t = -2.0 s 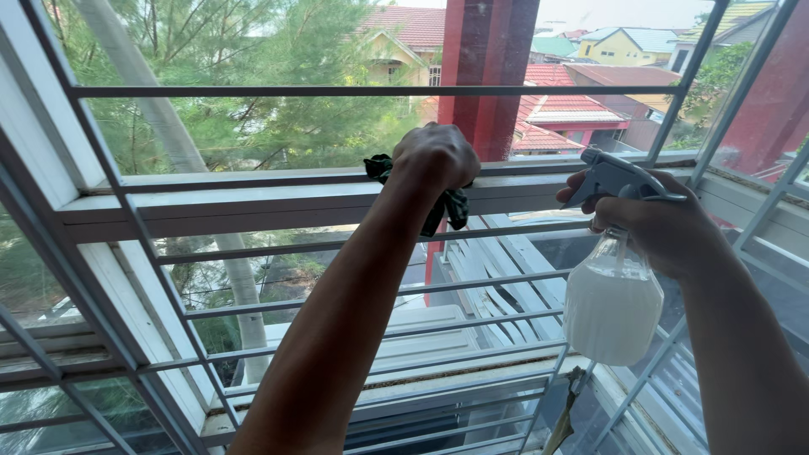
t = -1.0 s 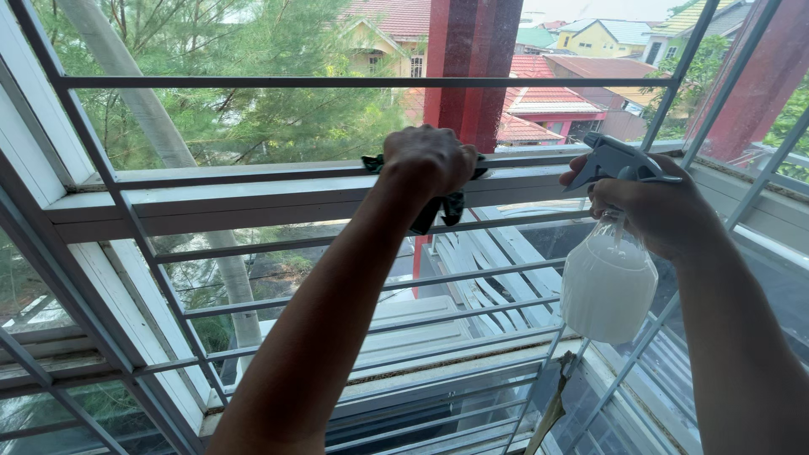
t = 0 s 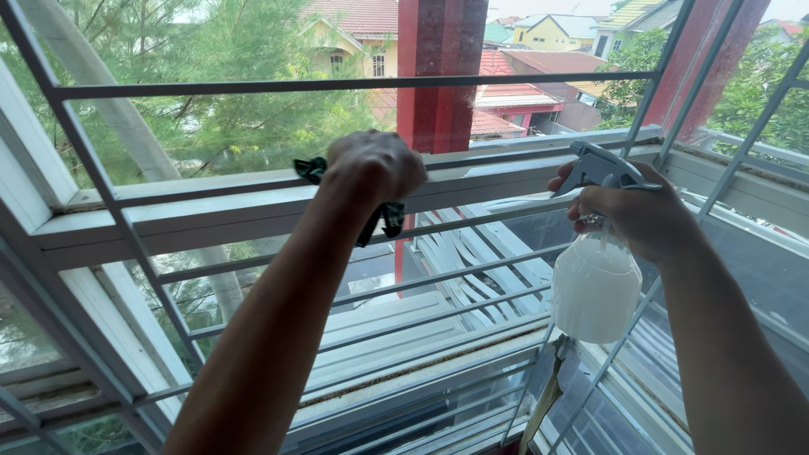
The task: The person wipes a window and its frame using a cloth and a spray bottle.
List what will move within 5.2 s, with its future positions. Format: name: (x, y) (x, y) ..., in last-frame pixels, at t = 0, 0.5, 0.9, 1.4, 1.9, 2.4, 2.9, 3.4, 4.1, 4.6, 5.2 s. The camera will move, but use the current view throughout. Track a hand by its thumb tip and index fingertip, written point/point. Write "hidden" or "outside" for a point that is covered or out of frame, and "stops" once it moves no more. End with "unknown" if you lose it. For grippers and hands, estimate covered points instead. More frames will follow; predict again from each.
dark green patterned cloth: (379, 209) (458, 197) (516, 193) (509, 194) (418, 206) (357, 211) (431, 203) (468, 160) (482, 193) (408, 203) (439, 198)
clear spray bottle with grey trigger: (597, 263) (624, 256) (636, 250) (629, 254) (625, 259) (622, 258) (622, 253) (637, 253) stops
left hand: (403, 156)/(388, 171) (495, 137)/(477, 160) (560, 130)/(536, 156) (548, 126)/(521, 159) (452, 145)/(422, 181) (394, 148)/(368, 190) (458, 139)/(442, 172) (547, 138)/(530, 152) (509, 137)/(490, 166) (437, 140)/(412, 174) (455, 140)/(441, 167)
right hand: (577, 203)/(562, 178) (604, 196)/(585, 176) (617, 186)/(598, 163) (612, 194)/(595, 171) (607, 200)/(589, 178) (603, 204)/(584, 180) (604, 198)/(586, 175) (618, 193)/(599, 172) (621, 199)/(598, 178) stops

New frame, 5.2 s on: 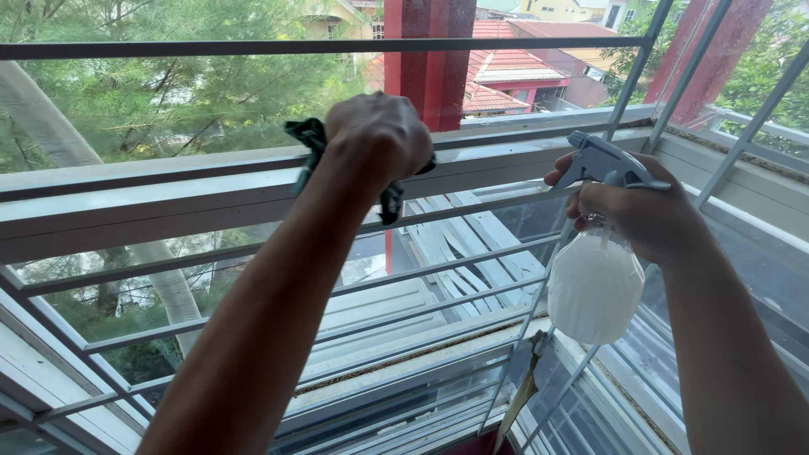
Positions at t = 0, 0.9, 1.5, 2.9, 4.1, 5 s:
dark green patterned cloth: (386, 192) (485, 172) (394, 191) (192, 159) outside (15, 307)
clear spray bottle with grey trigger: (595, 259) (614, 266) (595, 283) (496, 342) outside (396, 406)
left hand: (401, 126)/(388, 157) (511, 108)/(489, 136) (425, 123)/(400, 155) (211, 171)/(191, 136) (197, 411)/(228, 405) outside
right hand: (581, 199)/(560, 171) (596, 204)/(577, 177) (575, 217)/(555, 189) (479, 273)/(459, 242) outside (321, 345)/(244, 269)

